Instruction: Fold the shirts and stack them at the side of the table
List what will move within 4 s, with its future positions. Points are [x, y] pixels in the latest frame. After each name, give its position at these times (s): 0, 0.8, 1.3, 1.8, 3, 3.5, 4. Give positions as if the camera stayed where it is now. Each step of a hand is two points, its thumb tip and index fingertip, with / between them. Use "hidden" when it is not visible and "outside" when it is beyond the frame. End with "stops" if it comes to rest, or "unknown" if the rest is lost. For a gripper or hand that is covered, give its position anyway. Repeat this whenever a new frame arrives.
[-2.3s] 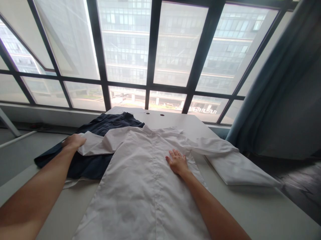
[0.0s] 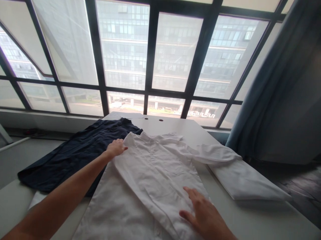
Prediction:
white long-sleeved shirt: [149, 183] [152, 182] [152, 185] [152, 183] [152, 191] [152, 183] [149, 175]
right hand: [181, 211]/[180, 189] [162, 239]/[154, 204] [210, 153]/[212, 155] [223, 139]/[224, 130] [189, 163]/[184, 163] [167, 153]/[169, 147] [169, 146]/[171, 142]

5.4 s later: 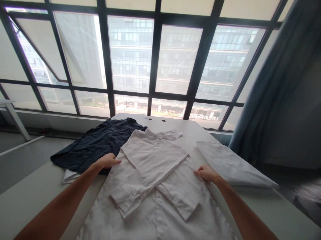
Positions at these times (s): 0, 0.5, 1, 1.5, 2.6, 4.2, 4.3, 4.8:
white long-sleeved shirt: [156, 180] [160, 182] [164, 185] [155, 184] [157, 188] [154, 177] [155, 174] [157, 169]

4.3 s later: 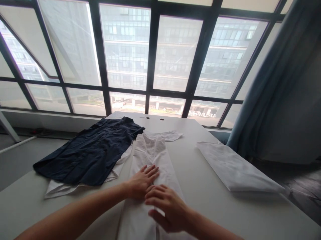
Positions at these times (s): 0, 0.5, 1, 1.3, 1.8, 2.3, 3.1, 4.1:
white long-sleeved shirt: [153, 183] [156, 176] [154, 173] [155, 177] [154, 180] [154, 180] [154, 176] [155, 175]
left hand: [157, 190]/[161, 175] [159, 194]/[164, 180] [159, 193]/[164, 178] [157, 179]/[162, 176] [143, 144]/[146, 144] [147, 143]/[150, 140] [150, 145]/[147, 138] [150, 144]/[147, 138]
right hand: [146, 217]/[142, 210] [163, 139]/[163, 138] [160, 141]/[160, 141] [157, 149]/[158, 143] [147, 164]/[150, 165] [150, 163]/[150, 158] [168, 143]/[167, 141] [160, 144]/[161, 141]

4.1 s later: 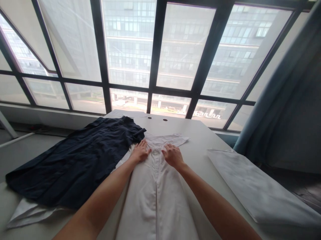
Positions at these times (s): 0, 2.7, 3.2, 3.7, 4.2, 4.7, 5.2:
white long-sleeved shirt: [155, 188] [157, 185] [156, 189] [156, 196] [157, 194] [156, 220] [157, 205]
left hand: [151, 149]/[147, 141] [143, 166]/[141, 164] [131, 193]/[125, 175] [128, 224]/[126, 194] [161, 233]/[164, 201] outside/[159, 222] [138, 163]/[131, 165]
right hand: [163, 150]/[164, 146] [176, 176]/[175, 174] [186, 199]/[186, 189] [188, 226]/[189, 202] [161, 213]/[160, 190] [171, 223]/[171, 203] [170, 163]/[174, 169]

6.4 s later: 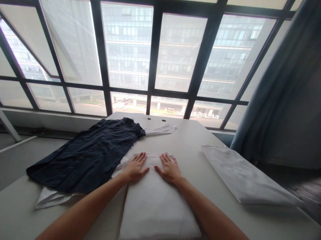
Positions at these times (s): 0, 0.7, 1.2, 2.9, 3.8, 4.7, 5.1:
white long-sleeved shirt: [156, 192] [156, 177] [160, 180] [233, 170] stops
navy short-sleeved shirt: [89, 155] [89, 155] [89, 155] [89, 155] [84, 153] [138, 179] [142, 179]
left hand: [149, 166]/[147, 155] [160, 198]/[159, 178] [157, 190]/[155, 183] [141, 174]/[141, 165] [121, 144]/[120, 150] [137, 186]/[142, 182] [134, 182]/[138, 172]
right hand: [155, 164]/[160, 154] [159, 176]/[163, 166] [178, 164]/[178, 159] [216, 160]/[219, 157] [186, 173]/[185, 167] [189, 150]/[189, 145] [174, 172]/[174, 163]

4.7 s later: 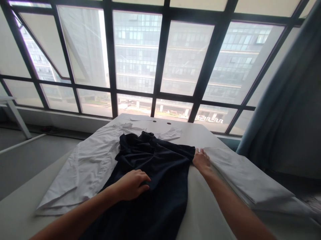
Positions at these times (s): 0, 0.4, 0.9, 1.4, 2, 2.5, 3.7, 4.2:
navy short-sleeved shirt: [148, 180] [152, 180] [159, 175] [159, 176] [158, 178] [167, 196] [156, 194] [157, 185]
left hand: [149, 187]/[153, 184] [145, 183]/[148, 174] [129, 150]/[128, 145] [136, 164]/[134, 166] [126, 200]/[131, 183] [114, 208]/[123, 195] [136, 209]/[136, 201] [121, 154]/[123, 155]
right hand: [197, 154]/[197, 149] [181, 176]/[182, 167] [192, 174]/[191, 167] [202, 178]/[202, 180] [199, 193]/[200, 184] [230, 207]/[220, 198] [202, 196]/[196, 193] [207, 162]/[206, 161]

